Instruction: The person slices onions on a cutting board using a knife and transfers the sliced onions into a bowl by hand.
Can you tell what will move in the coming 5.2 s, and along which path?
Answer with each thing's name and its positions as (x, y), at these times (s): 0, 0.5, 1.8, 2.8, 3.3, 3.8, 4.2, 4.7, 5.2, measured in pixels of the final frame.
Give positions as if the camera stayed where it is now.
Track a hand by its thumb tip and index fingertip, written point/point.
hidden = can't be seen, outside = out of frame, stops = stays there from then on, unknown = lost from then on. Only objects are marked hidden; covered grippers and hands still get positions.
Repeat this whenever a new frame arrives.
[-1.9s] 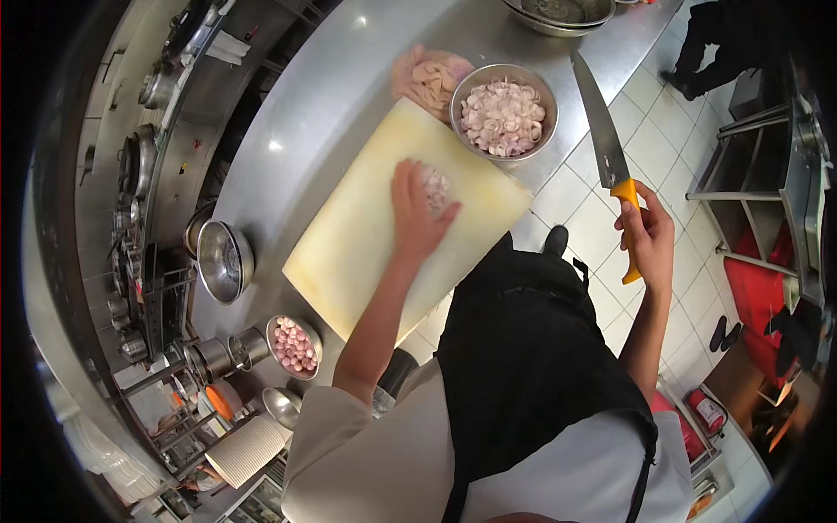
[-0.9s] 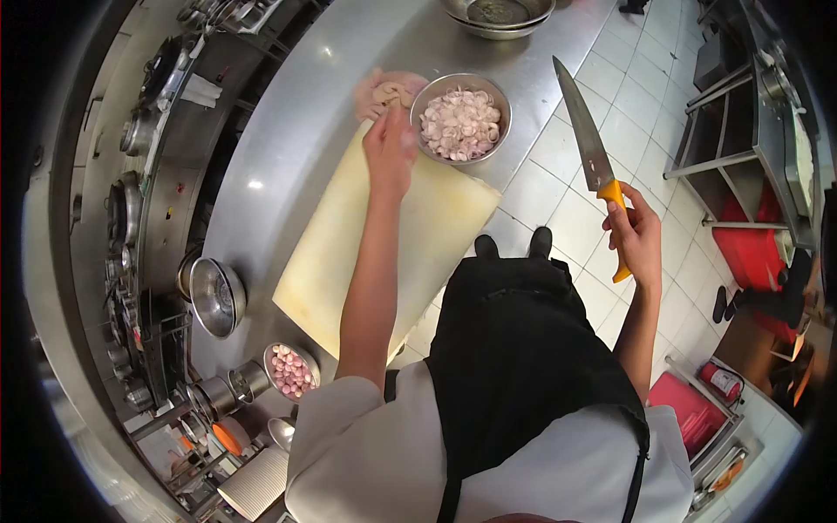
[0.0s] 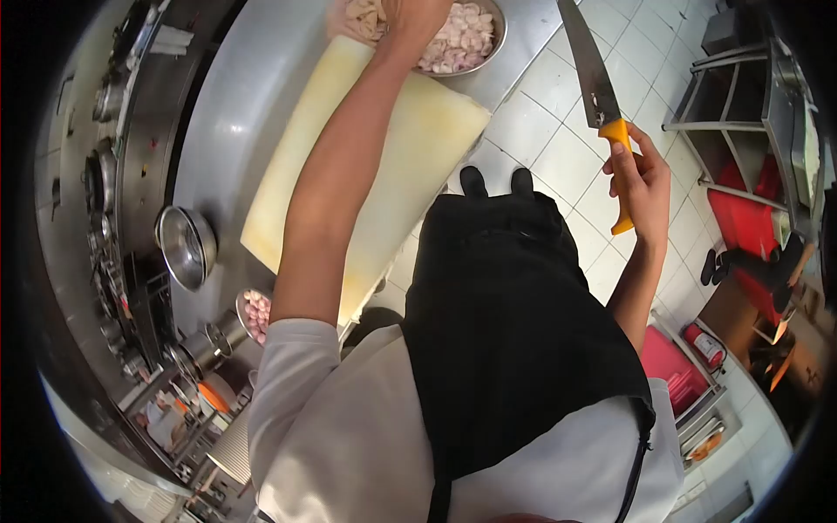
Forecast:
chef's knife with yellow handle: (600, 102) (588, 85) (602, 102) (641, 106) (618, 95) (424, 163) (370, 186) (367, 181) (393, 164)
left hand: outside (342, 74)/(345, 76) (313, 84)/(304, 82) outside outside/(407, 4) (260, 303)/(250, 297) (282, 303)/(257, 299) (274, 299)/(259, 295) (301, 250)/(292, 236)
right hand: (615, 143)/(615, 126) (611, 122)/(606, 103) (635, 150)/(625, 120) (662, 154)/(656, 129) (643, 132)/(633, 113) (475, 182)/(459, 157) (412, 208)/(401, 183) (411, 205)/(390, 173) (432, 196)/(404, 159)

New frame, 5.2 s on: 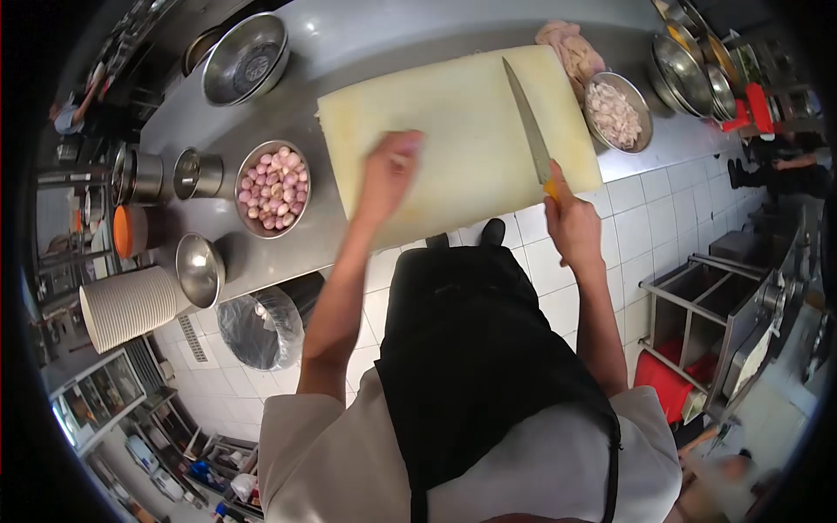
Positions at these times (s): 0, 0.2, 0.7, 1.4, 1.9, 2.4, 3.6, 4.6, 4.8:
chef's knife with yellow handle: (541, 160) (530, 163) (509, 167) (506, 166) stops
peeled pink shallot: (404, 153) (494, 166) stops
left hand: (406, 152)/(409, 134) (491, 171)/(497, 157) (490, 173)/(493, 166) (488, 172)/(491, 164) stops
right hand: (548, 203)/(554, 163) (533, 208)/(545, 159) (511, 213)/(523, 166) (506, 209)/(520, 163) stops

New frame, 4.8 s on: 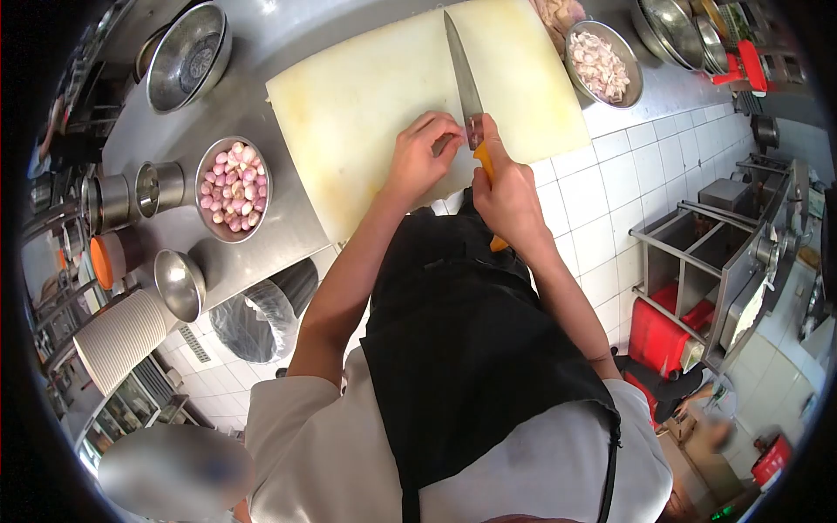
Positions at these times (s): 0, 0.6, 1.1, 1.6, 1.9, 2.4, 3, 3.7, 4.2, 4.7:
chef's knife with yellow handle: (475, 127) (472, 122) (501, 120) (486, 125) (483, 124) (486, 131) (485, 131) stops
right hand: (484, 175)/(494, 121) (480, 170)/(490, 119) (504, 164)/(518, 113) (488, 176)/(504, 124) (485, 175)/(503, 124) (488, 177)/(503, 124) (484, 174)/(501, 122) (478, 177)/(496, 128) (475, 177)/(492, 127) (483, 179)/(499, 123)

